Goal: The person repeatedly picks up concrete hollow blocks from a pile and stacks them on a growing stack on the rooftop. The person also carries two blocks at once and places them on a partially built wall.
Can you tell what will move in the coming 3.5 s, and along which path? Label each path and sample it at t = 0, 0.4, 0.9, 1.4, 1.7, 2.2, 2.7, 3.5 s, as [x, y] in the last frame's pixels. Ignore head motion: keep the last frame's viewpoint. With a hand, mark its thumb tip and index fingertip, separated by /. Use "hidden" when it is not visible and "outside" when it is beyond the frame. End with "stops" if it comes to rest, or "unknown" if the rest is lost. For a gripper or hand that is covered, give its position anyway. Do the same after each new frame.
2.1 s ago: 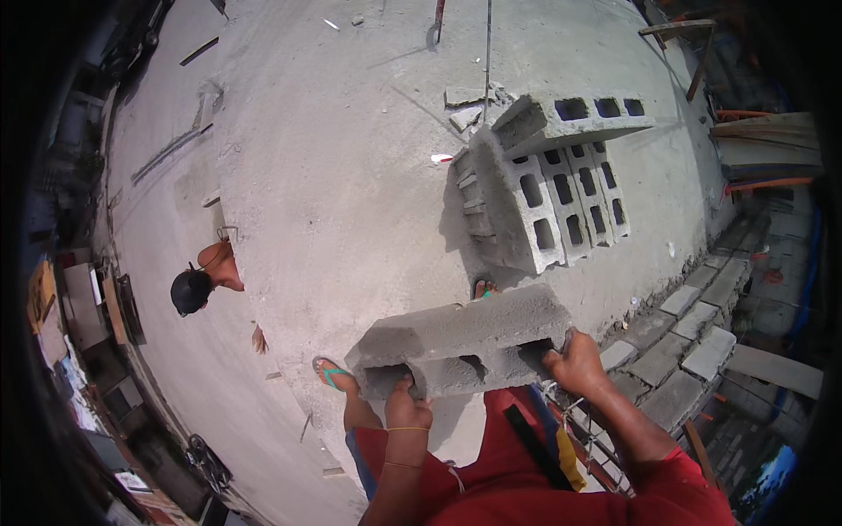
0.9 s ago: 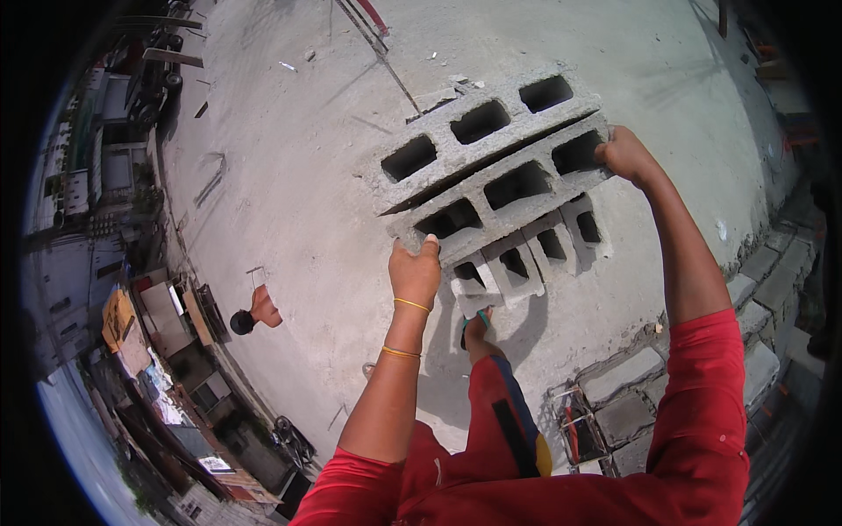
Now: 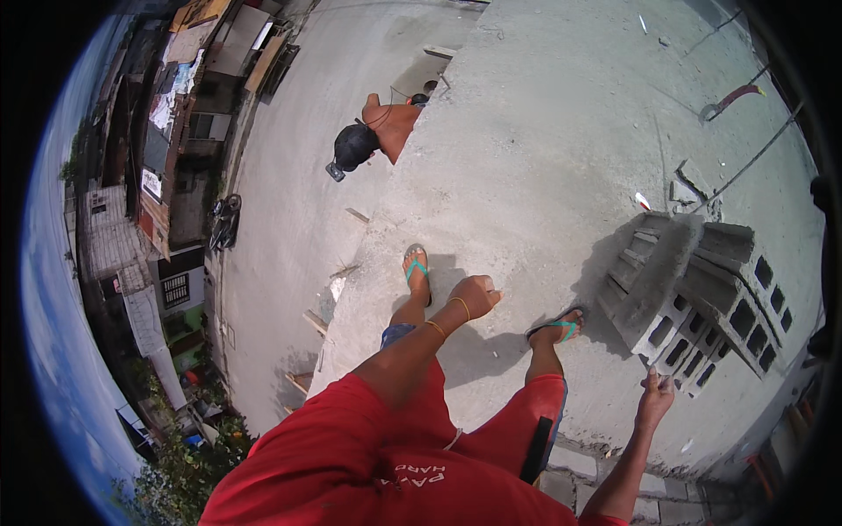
gray concrete hollow block: hidden hidden [334, 160] [341, 211] [409, 288] [679, 389] [708, 376] [709, 356]
left hand: [500, 294]/[487, 296] [336, 258]/[325, 254] [282, 152]/[281, 150] [320, 199]/[322, 197] [372, 292]/[376, 289] [650, 400]/[647, 390] [700, 373]/[713, 342] [672, 330]/[662, 314]
right hand: [653, 370]/[653, 387] [442, 283]/[456, 282] [359, 172]/[357, 183] [377, 227]/[377, 236] [468, 310]/[458, 310] [668, 450]/[695, 445] [710, 411]/[711, 403] [731, 387]/[732, 377]

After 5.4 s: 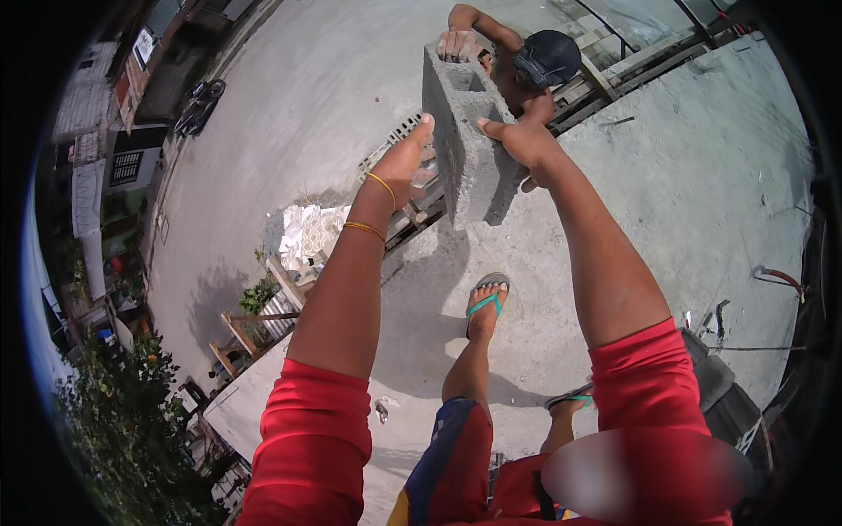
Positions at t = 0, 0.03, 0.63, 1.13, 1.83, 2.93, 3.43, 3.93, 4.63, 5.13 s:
gray concrete hollow block: [470, 131] [476, 134] [528, 255] [626, 480] [675, 494] [674, 484] stops
left hand: [431, 123]/[429, 142] [441, 124]/[443, 146] [488, 261]/[497, 268] [599, 413]/[593, 397] [657, 466]/[656, 455] [671, 467]/[661, 446] [506, 371]/[493, 364] [403, 416]/[383, 414] [381, 241]/[354, 224] [519, 159]/[511, 170]
right hand: [486, 124]/[505, 144] [483, 126]/[505, 144] [572, 313]/[574, 312] [632, 522]/[631, 517] [675, 504]/[680, 494] [671, 493]/[669, 492] [609, 453]/[606, 452] [619, 416]/[612, 413] [576, 298]/[570, 306] [512, 161]/[525, 165]

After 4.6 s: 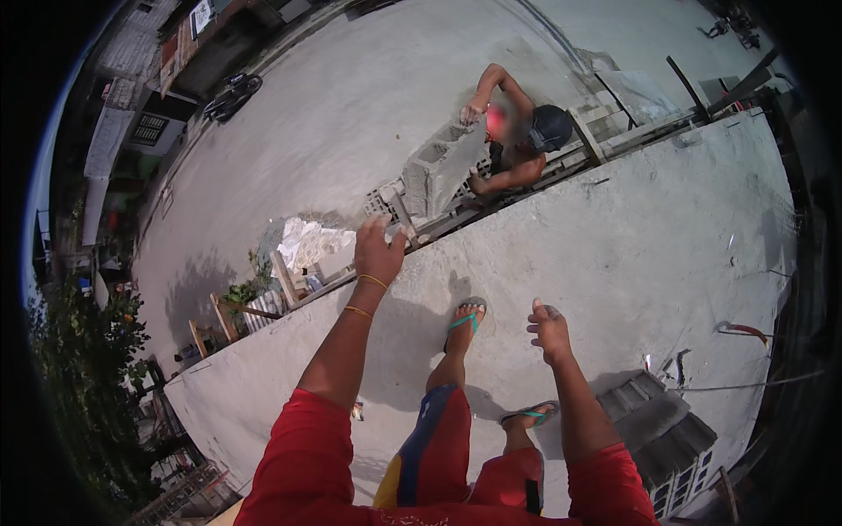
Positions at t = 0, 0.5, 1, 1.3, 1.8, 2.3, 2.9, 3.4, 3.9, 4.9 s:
gray concrete hollow block: hidden [503, 210] [501, 297] [550, 428] outside outside [671, 525] outside stops
left hand: [402, 231]/[385, 216] [506, 195]/[500, 204] [509, 351]/[505, 344] [546, 455]/[525, 458] [647, 496]/[646, 477] [718, 507]/[726, 497] [710, 507]/[722, 491] [657, 437]/[653, 419] [459, 336]/[448, 334] [401, 267]/[391, 262]
right hand: [536, 301]/[533, 313] [501, 194]/[511, 201] [533, 345]/[538, 345] [571, 476]/[575, 474] outside outside outside outside [577, 437]/[579, 430] [522, 316]/[525, 321]

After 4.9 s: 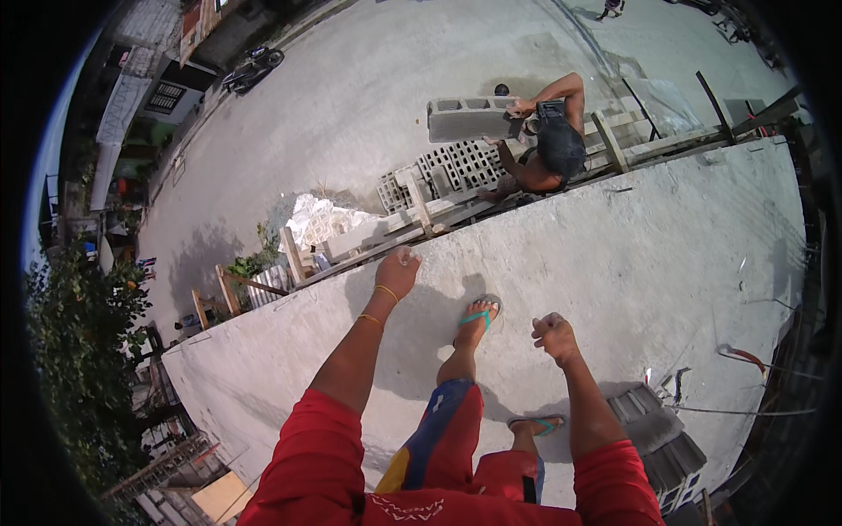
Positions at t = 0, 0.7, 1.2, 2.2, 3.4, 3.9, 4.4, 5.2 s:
gray concrete hollow block: hidden [512, 170] [528, 233] outside stops
left hand: [418, 257]/[407, 251] [461, 184]/[469, 203] [493, 242]/[513, 253] [661, 519]/outside outside/[676, 513] outside/[638, 513] [437, 343]/[425, 335] [427, 357]/[424, 355]
right hand: [535, 319]/[537, 324] [521, 170]/[534, 178] [547, 285]/[550, 287] outside outside outside [655, 429]/[648, 414] [395, 415]/[389, 405]

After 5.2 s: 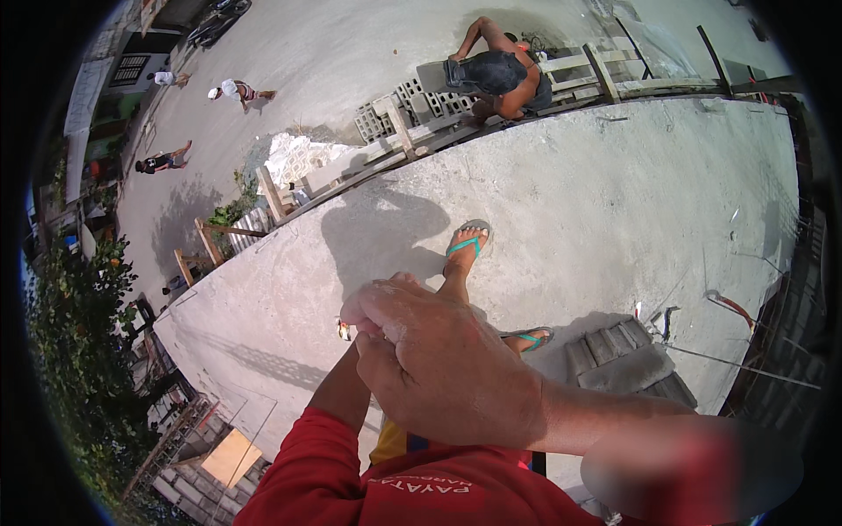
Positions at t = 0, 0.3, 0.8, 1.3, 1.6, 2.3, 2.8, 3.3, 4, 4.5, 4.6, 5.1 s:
gray concrete hollow block: hidden hidden [496, 87] [507, 175] [548, 338] [655, 464] [655, 464] [653, 467] [658, 473] stops
left hand: [415, 283]/[411, 282] [402, 250]/[398, 250] [404, 97]/[417, 116] [465, 184]/[481, 193] [501, 350]/[517, 354] [646, 459]/[633, 455] [641, 455]/[630, 453] [616, 445]/[616, 431] [446, 310]/[435, 302] [380, 300]/[380, 304] [387, 301]/[388, 304] [405, 224]/[405, 223]
right hand: [386, 350]/[378, 338] [483, 240]/[494, 256] [515, 44]/[522, 69] [536, 199]/[539, 200] [558, 401]/[564, 385] [639, 510]/[646, 502] [626, 511]/[637, 511] [613, 495]/[624, 496] [589, 415]/[593, 406] [567, 346]/[564, 342] [566, 337]/[564, 334] [532, 200]/[536, 212]

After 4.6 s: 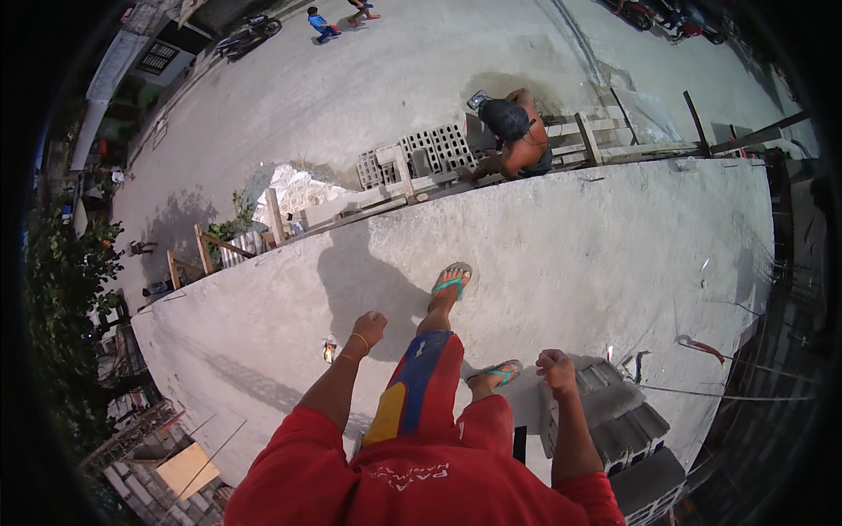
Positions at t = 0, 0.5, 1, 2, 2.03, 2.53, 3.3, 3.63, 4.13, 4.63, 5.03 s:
gray concrete hollow block: hidden hidden [500, 153] [616, 458] [622, 467] [642, 487] stops
left hand: [385, 316]/[384, 320] [412, 246]/[411, 249] [454, 158]/[465, 178] [555, 438]/[558, 446] [568, 446]/[568, 453] [614, 466]/[600, 467] [612, 498]/[630, 466] [617, 498]/[629, 473] [616, 483]/[627, 450] [473, 425]/[472, 398] [380, 345]/[372, 325]
right hand: [543, 354]/[541, 354] [518, 234]/[521, 246] [515, 137]/[517, 151] [582, 504]/[588, 494] [589, 513]/[596, 504] [613, 519]/[620, 511] outside [463, 496]/[455, 494] [374, 489]/[367, 483] [398, 494]/[397, 492] [456, 479]/[455, 479]

